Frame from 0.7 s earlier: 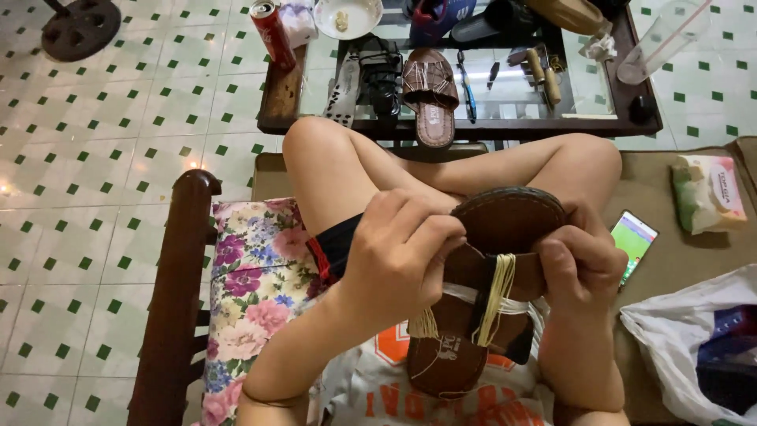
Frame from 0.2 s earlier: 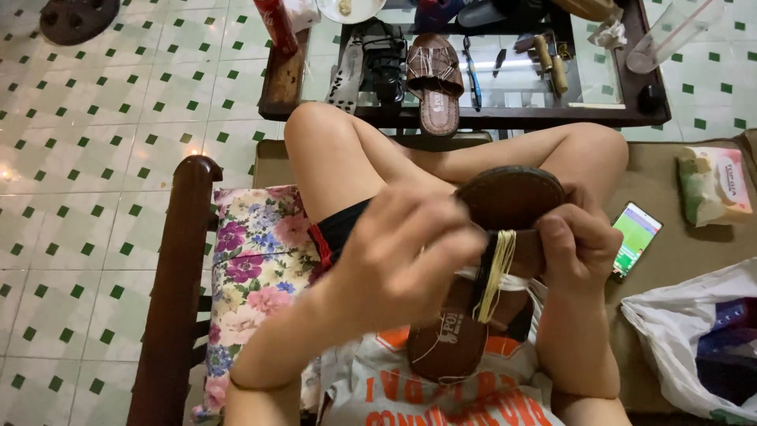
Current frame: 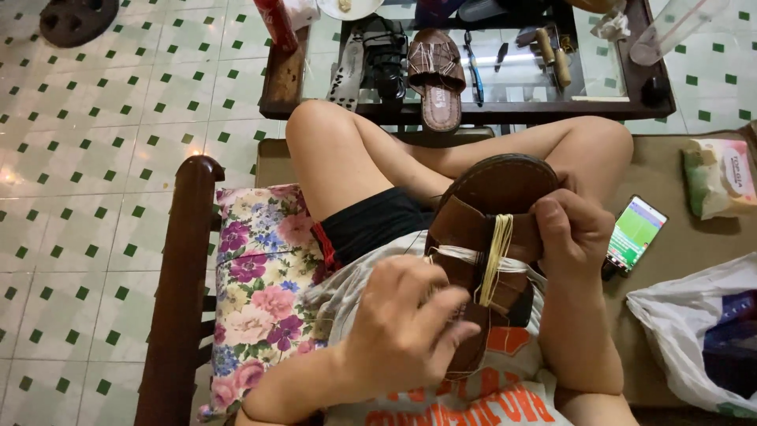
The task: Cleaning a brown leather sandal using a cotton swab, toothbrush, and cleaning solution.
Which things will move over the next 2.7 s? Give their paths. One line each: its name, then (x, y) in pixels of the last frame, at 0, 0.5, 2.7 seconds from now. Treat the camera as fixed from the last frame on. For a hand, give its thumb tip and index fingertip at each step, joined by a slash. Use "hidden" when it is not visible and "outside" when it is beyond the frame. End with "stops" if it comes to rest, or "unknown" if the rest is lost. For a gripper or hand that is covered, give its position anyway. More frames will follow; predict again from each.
left hand: (476, 319)/(456, 299) (472, 279)/(467, 284) (173, 269)/(183, 229)

